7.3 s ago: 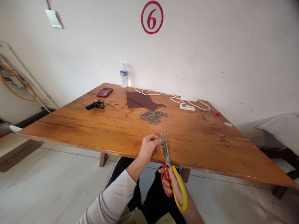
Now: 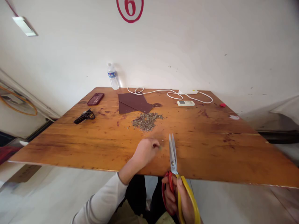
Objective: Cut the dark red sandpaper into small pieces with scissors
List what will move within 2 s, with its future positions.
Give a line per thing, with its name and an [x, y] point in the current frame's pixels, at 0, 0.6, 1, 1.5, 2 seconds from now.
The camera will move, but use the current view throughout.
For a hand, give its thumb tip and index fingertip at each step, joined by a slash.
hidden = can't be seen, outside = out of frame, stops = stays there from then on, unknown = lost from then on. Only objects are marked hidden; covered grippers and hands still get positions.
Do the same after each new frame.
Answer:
scissors with red and yellow handles: [174, 169] [166, 172] stops
small olive-colored sandpaper piece: hidden [152, 139] [151, 144] [152, 147] [153, 148]
left hand: [156, 147]/[161, 150] [153, 137]/[149, 140] [153, 141]/[150, 144] [155, 144]/[150, 148] [154, 147]/[149, 150]
right hand: [179, 176]/[162, 183] [164, 182]/[159, 186] [162, 182]/[166, 185] [167, 179]/[157, 184] [167, 181]/[159, 186]

